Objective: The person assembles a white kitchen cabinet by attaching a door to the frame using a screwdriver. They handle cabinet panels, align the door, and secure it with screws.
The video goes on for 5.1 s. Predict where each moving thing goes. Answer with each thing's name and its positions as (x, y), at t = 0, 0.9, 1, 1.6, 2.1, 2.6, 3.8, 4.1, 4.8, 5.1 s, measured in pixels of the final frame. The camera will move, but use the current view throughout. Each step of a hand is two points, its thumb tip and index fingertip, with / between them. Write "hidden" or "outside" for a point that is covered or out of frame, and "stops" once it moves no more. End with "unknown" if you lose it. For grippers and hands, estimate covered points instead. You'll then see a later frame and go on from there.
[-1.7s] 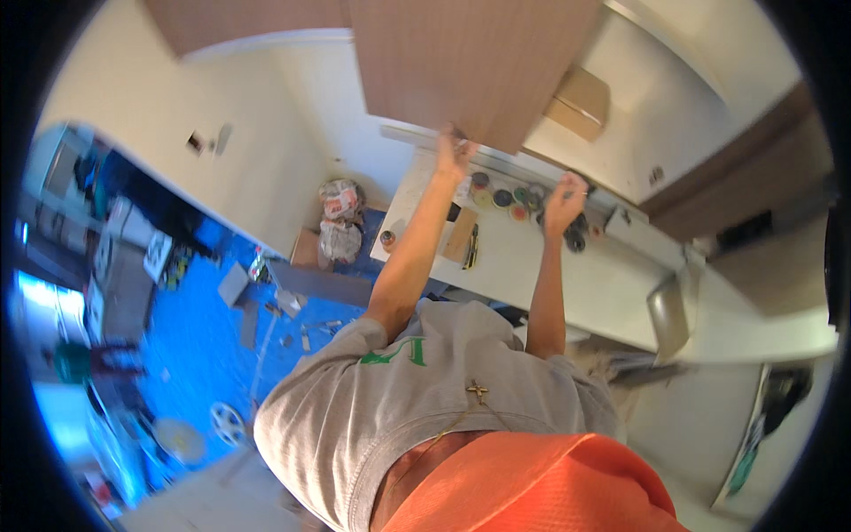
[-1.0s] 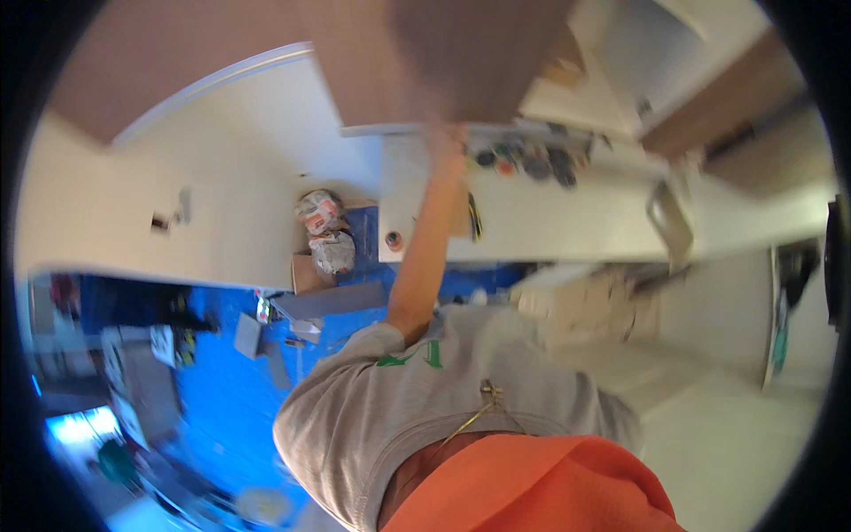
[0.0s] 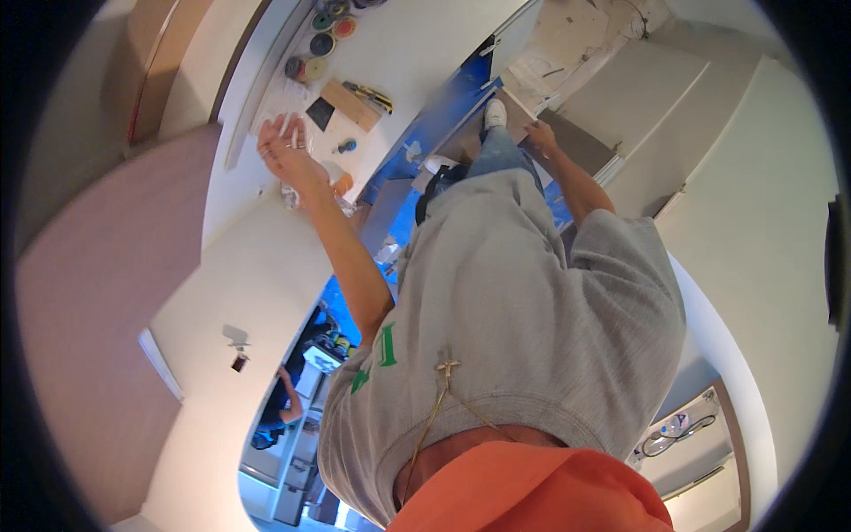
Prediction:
white cabinet door with metal hinges: (515, 36) (515, 36) (515, 36) (515, 36) (515, 48) (541, 50) (615, 81) (535, 81) (463, 60) (467, 42)
wood-grain cabinet door with white inner face: (113, 273) hidden hidden hidden hidden hidden (137, 249) (149, 280) (183, 271) (170, 260)
left hand: (266, 135)/(267, 127) outside outside outside/(169, 0) outside/(160, 7) outside (216, 39)/(210, 31) (123, 180)/(104, 203) (115, 133)/(69, 223) (126, 157)/(79, 248)
right hand: (522, 126)/(525, 126) (532, 52)/(530, 42) (529, 42)/(525, 31) (520, 37)/(513, 28) (530, 42)/(524, 37) (554, 60)/(547, 61) (711, 85)/(744, 101) (644, 48)/(689, 58) outside outside

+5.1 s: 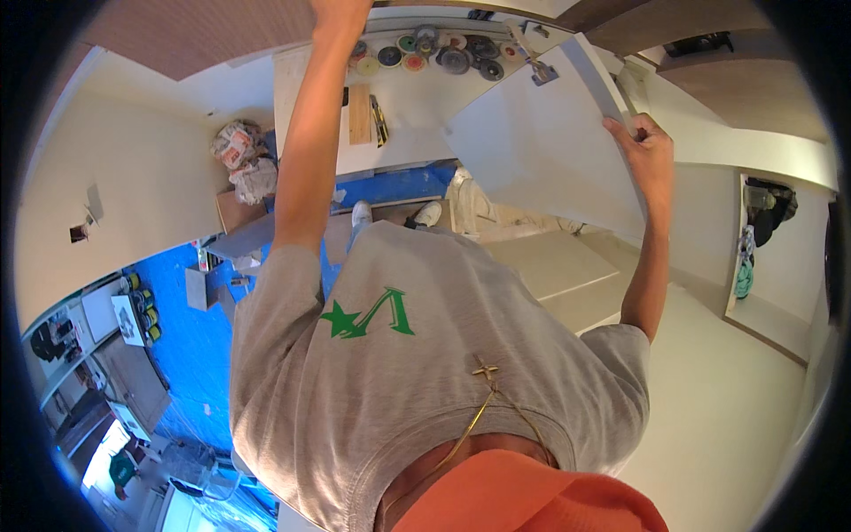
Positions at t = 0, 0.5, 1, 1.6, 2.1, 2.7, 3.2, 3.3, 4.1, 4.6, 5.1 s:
white cabinet door with metal hinges: (552, 140) (558, 136) (550, 131) (577, 140) (576, 140) (545, 132) (664, 132) (698, 137) (801, 118) hidden hidden
wood-grain cabinet door with white inner face: (199, 31) (119, 61) (60, 218) hidden hidden hidden hidden hidden hidden hidden hidden
left hand: outside (273, 109)/(175, 113) (129, 283)/(112, 301) (209, 145)/(190, 144) (528, 70)/(523, 60) (494, 68)/(480, 57) (628, 4)/(618, 13) outside/(663, 1) unknown
right hand: (607, 125)/(625, 139) (609, 106)/(631, 120) (613, 99)/(638, 116) (613, 102)/(636, 114) (625, 113)/(648, 107) (558, 187)/(559, 183) (636, 230)/(643, 222) (664, 246)/(673, 235) unknown

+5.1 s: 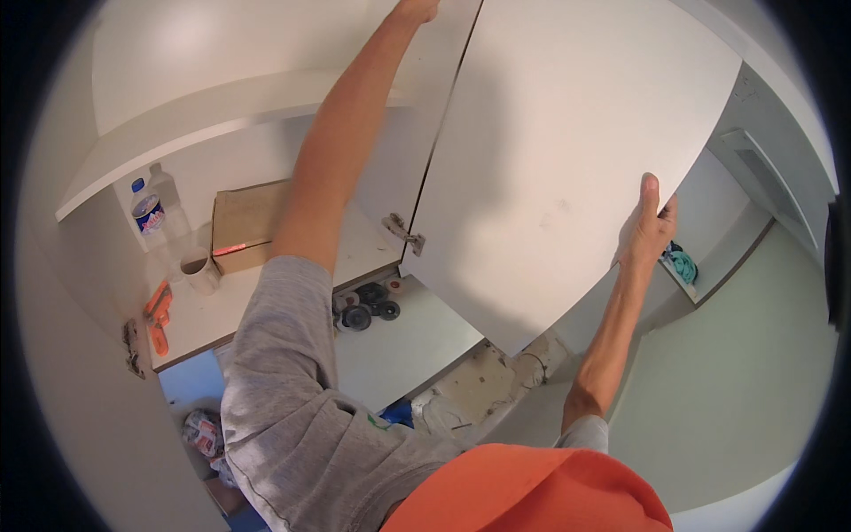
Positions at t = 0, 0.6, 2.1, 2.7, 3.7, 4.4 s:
white cabinet door with metal hinges: (565, 153) (569, 156) (546, 231) (535, 241) (518, 249) (529, 255)
right hand: (653, 176)/(648, 178) (653, 179)/(653, 178) (651, 180)/(663, 189) (654, 184)/(666, 189) (657, 193)/(683, 203) (660, 191)/(686, 209)

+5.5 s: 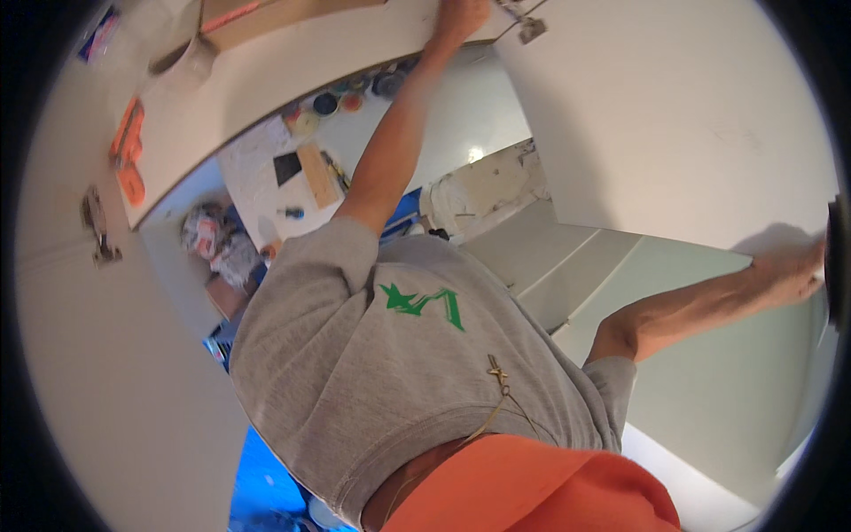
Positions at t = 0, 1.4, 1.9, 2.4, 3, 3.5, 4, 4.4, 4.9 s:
white cabinet door with metal hinges: (672, 126) (684, 109) (678, 117) (675, 123) (666, 139) (675, 119) (663, 127) (661, 135) (659, 134)
stubby blue and black screwdriver: (293, 213) (293, 213) (293, 213) (293, 213) (293, 213) (292, 218) (429, 128) (468, 2) (467, 7)
left hand: outside outside outside outside (318, 204)/(313, 209) (298, 214)/(292, 228) (433, 137)/(424, 124) (469, 7)/outside (469, 14)/(459, 3)

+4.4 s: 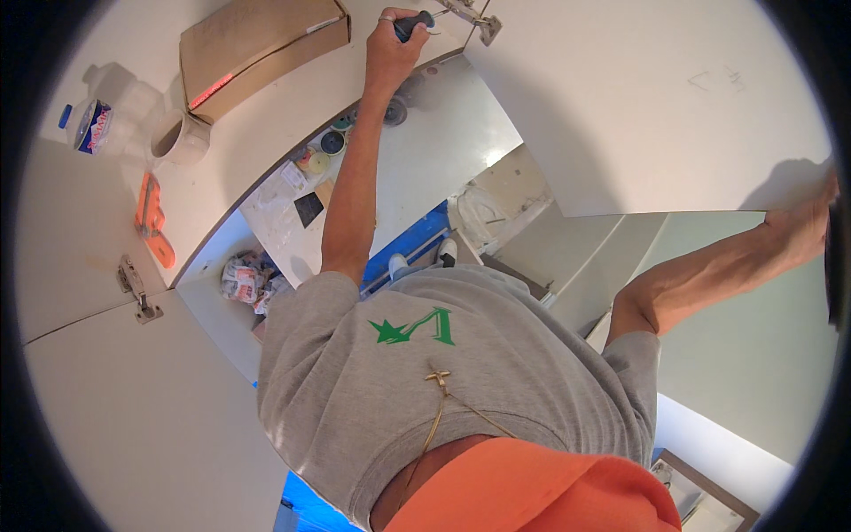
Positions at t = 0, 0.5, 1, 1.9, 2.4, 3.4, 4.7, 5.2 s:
stubby blue and black screwdriver: (415, 24) (418, 28) (418, 27) (421, 29) (424, 34) (423, 24) (404, 23) (384, 36)
left hand: (425, 26)/(416, 16) (429, 31)/(418, 23) (430, 30)/(418, 21) (428, 29)/(418, 33) (436, 40)/(419, 31) (437, 29)/(410, 20) (412, 23)/(395, 25) outside

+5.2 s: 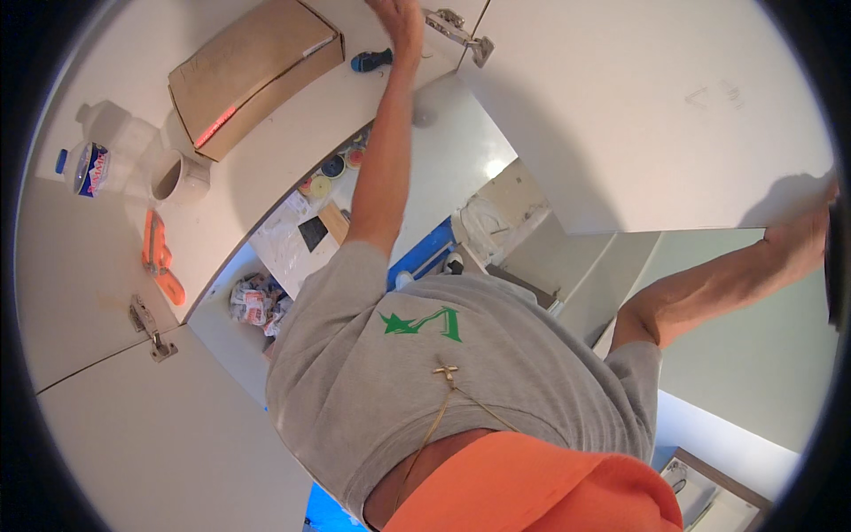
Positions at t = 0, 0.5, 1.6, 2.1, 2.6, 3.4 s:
left hand: outside outside (422, 7)/(421, 13) outside (410, 4)/(422, 13) outside/(434, 4)

